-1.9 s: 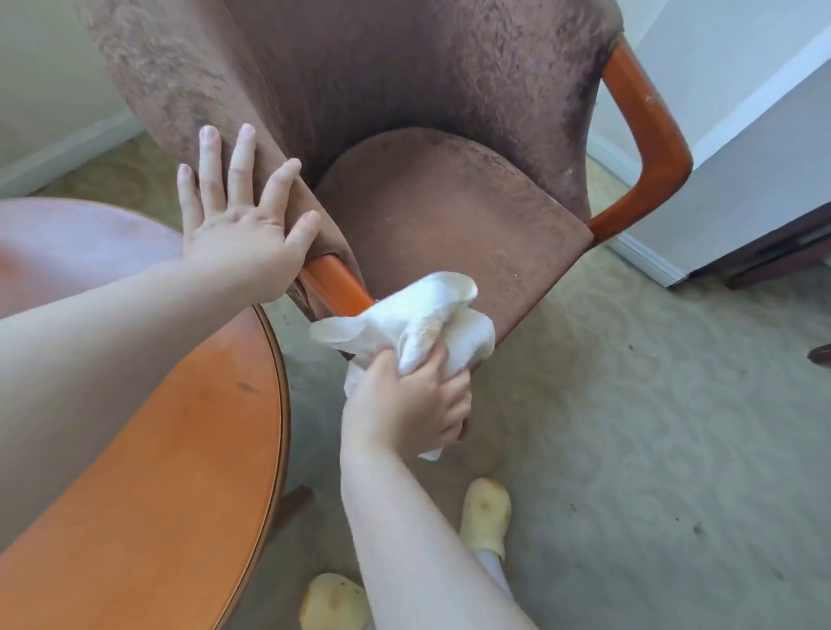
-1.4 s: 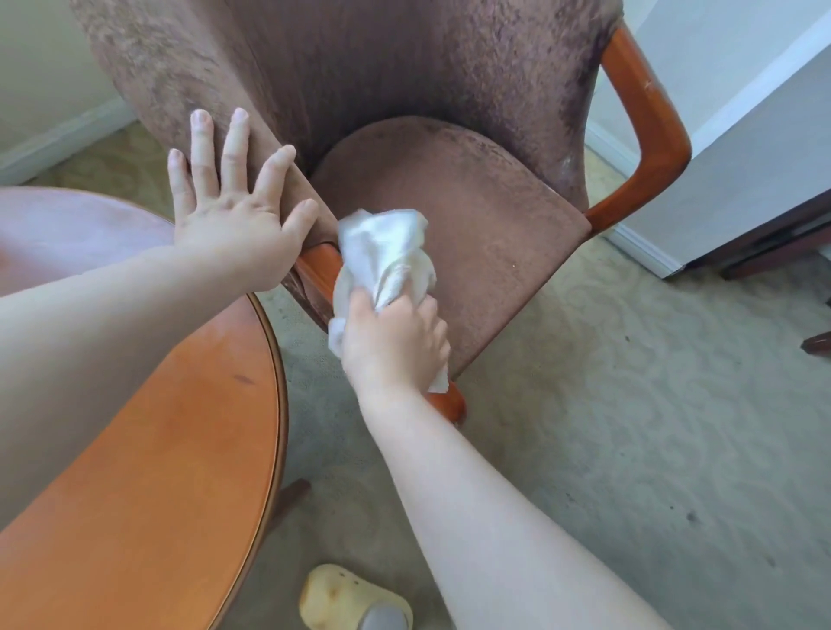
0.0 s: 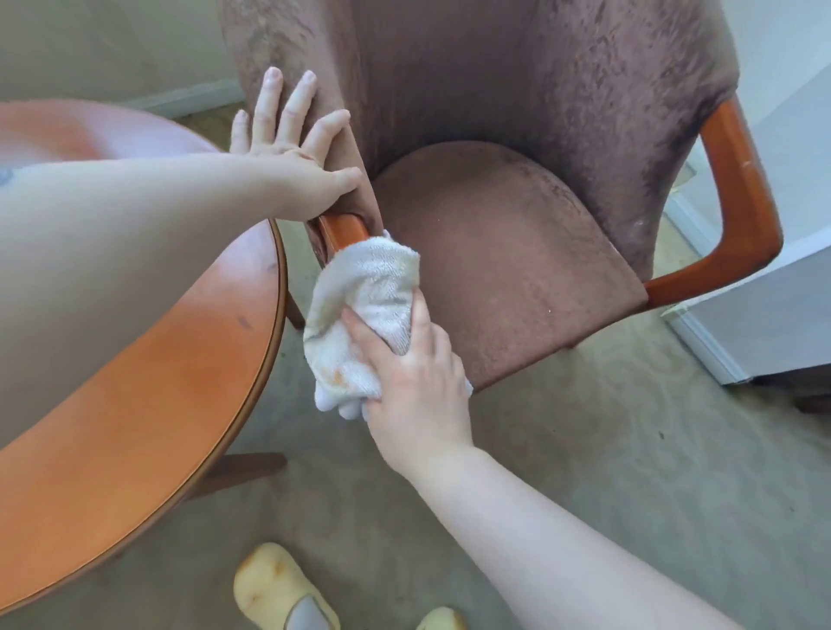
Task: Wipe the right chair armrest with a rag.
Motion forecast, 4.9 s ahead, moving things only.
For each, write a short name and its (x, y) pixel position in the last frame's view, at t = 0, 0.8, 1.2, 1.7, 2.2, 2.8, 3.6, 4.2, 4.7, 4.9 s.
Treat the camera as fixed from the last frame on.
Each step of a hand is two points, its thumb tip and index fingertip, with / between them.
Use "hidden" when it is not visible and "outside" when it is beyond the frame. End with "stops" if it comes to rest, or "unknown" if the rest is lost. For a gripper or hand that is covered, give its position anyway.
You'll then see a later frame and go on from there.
white rag: (364, 322) (389, 368) (400, 390) (416, 425) (448, 423) (390, 416) (369, 390) (380, 293) (387, 279) (451, 359)
left hand: (355, 171)/(341, 113) (351, 167)/(289, 79) (346, 172)/(301, 81) (354, 180)/(301, 80) (355, 179)/(306, 80) (353, 180)/(308, 83) (352, 179)/(306, 84) (353, 177)/(311, 87) (356, 177)/(311, 92) (354, 176)/(312, 81)
right hand: (358, 390)/(345, 303) (388, 438)/(380, 352) (403, 456)/(385, 378) (413, 481)/(419, 400) (446, 399)/(438, 418) (404, 466)/(395, 462) (397, 440)/(378, 423) (357, 341)/(429, 284) (393, 293)/(396, 296) (423, 387)/(408, 400)

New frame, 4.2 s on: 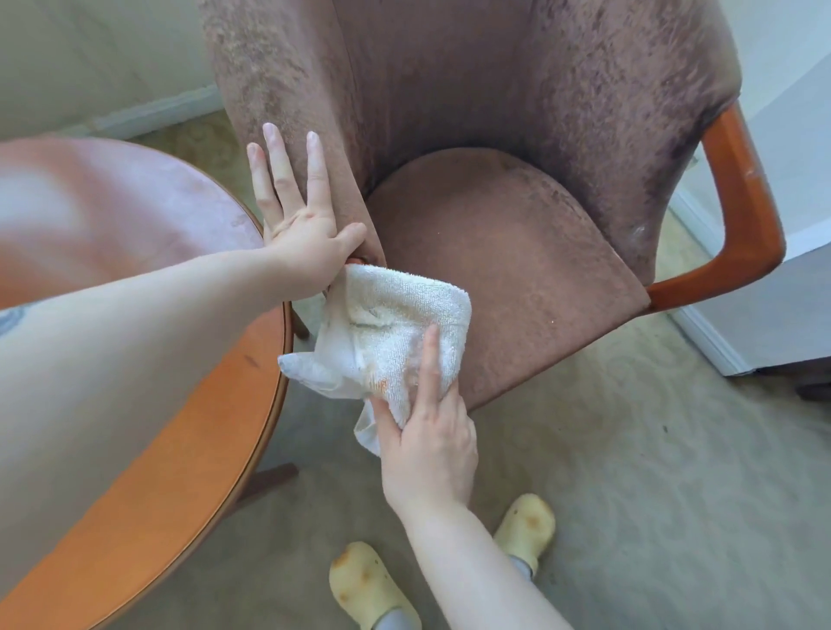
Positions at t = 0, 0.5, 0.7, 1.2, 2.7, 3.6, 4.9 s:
white rag: (387, 340) (392, 320) (458, 393) (428, 371) (388, 404) (369, 413) (806, 80)
left hand: (354, 219)/(307, 133) (357, 219)/(308, 137) (355, 218)/(309, 127) (358, 217)/(308, 126) (353, 215)/(307, 127) (353, 216)/(306, 128) (633, 124)/(625, 49)
right hand: (366, 390)/(434, 328) (399, 337)/(401, 333) (431, 421)/(417, 437) (428, 359)/(424, 367) (415, 455)/(371, 414) (390, 452)/(399, 383) (820, 123)/outside

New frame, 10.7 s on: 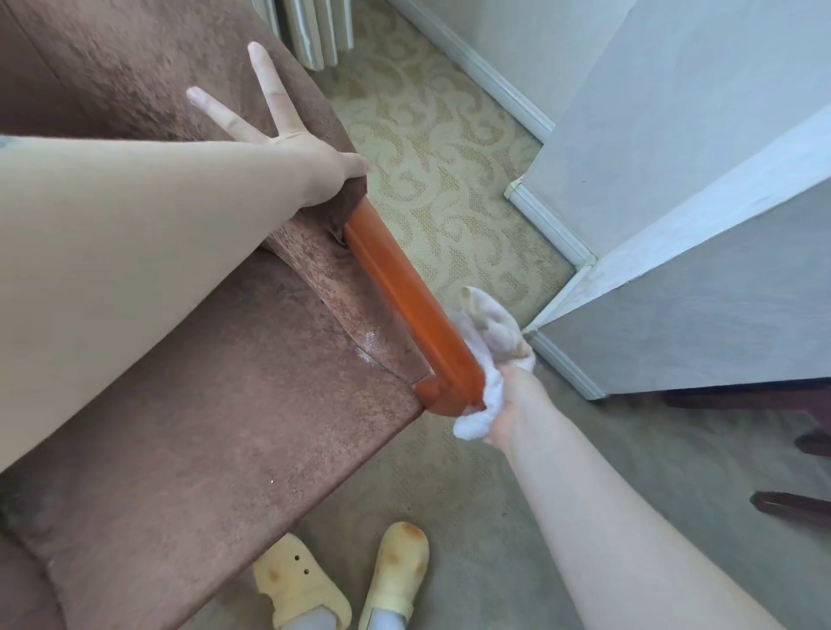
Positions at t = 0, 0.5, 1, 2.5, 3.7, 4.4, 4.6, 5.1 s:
white rag: hidden (392, 301) (350, 267) (411, 385) (372, 285) (433, 328) (420, 307) outside

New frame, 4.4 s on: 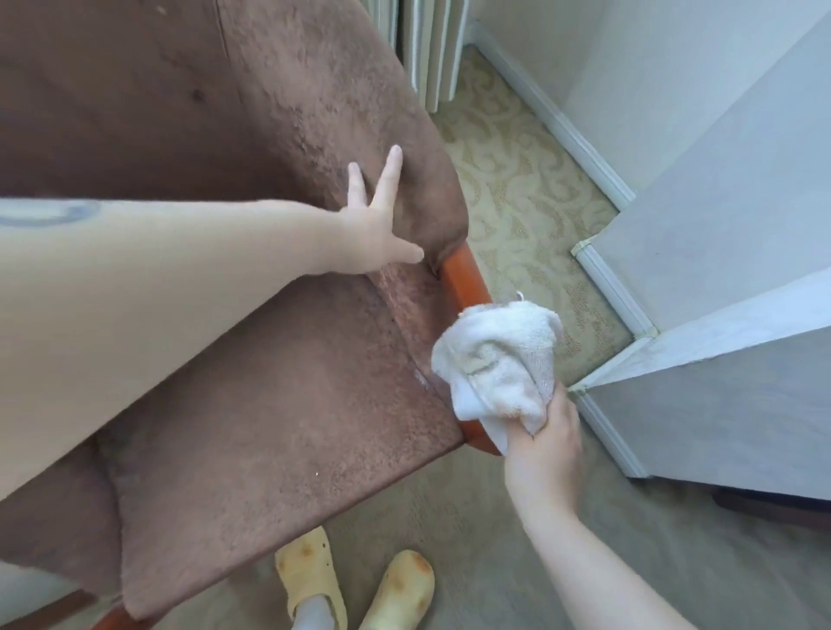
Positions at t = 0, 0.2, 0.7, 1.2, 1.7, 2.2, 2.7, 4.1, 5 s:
white rag: (497, 364) (493, 342) outside outside outside outside outside outside outside
left hand: (423, 250)/(398, 150) (235, 319)/(249, 246) outside outside outside outside outside outside outside
right hand: (511, 406)/(541, 372) (483, 387)/(514, 354) outside outside outside outside outside outside outside

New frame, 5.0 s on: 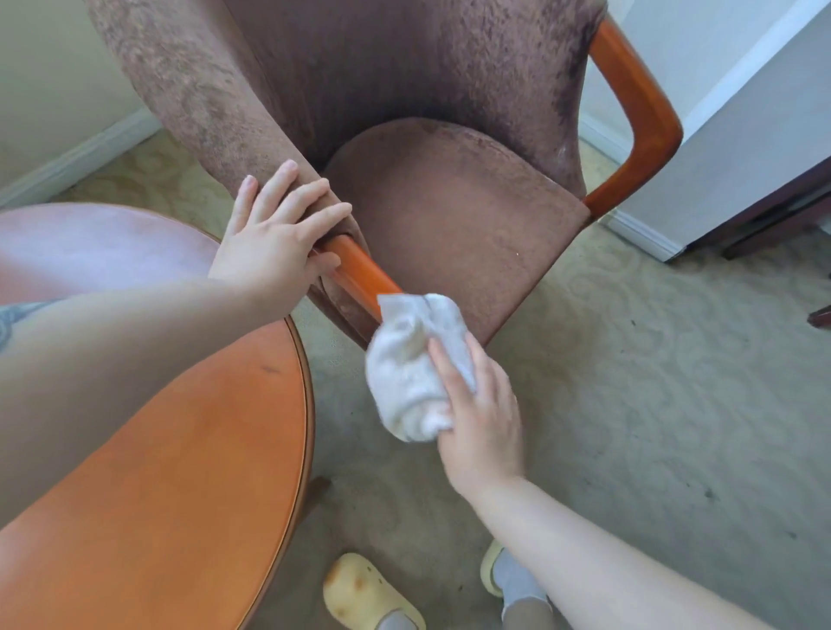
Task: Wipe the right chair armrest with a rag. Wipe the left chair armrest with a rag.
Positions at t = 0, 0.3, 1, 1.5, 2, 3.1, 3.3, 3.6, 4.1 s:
white rag: (415, 364) (400, 354) (374, 359) (367, 293) (176, 527) (100, 337) outside (11, 277) outside
left hand: (334, 249)/(345, 197) (338, 246)/(348, 195) (335, 251)/(347, 200) (296, 312)/(299, 233) (26, 500)/outside outside outside outside outside
right hand: (449, 410)/(436, 337) (440, 405)/(386, 375) (412, 360)/(375, 333) (384, 349)/(403, 281) (247, 540)/(182, 517) (127, 361)/(107, 304) (70, 446)/outside (48, 293)/(11, 249) outside

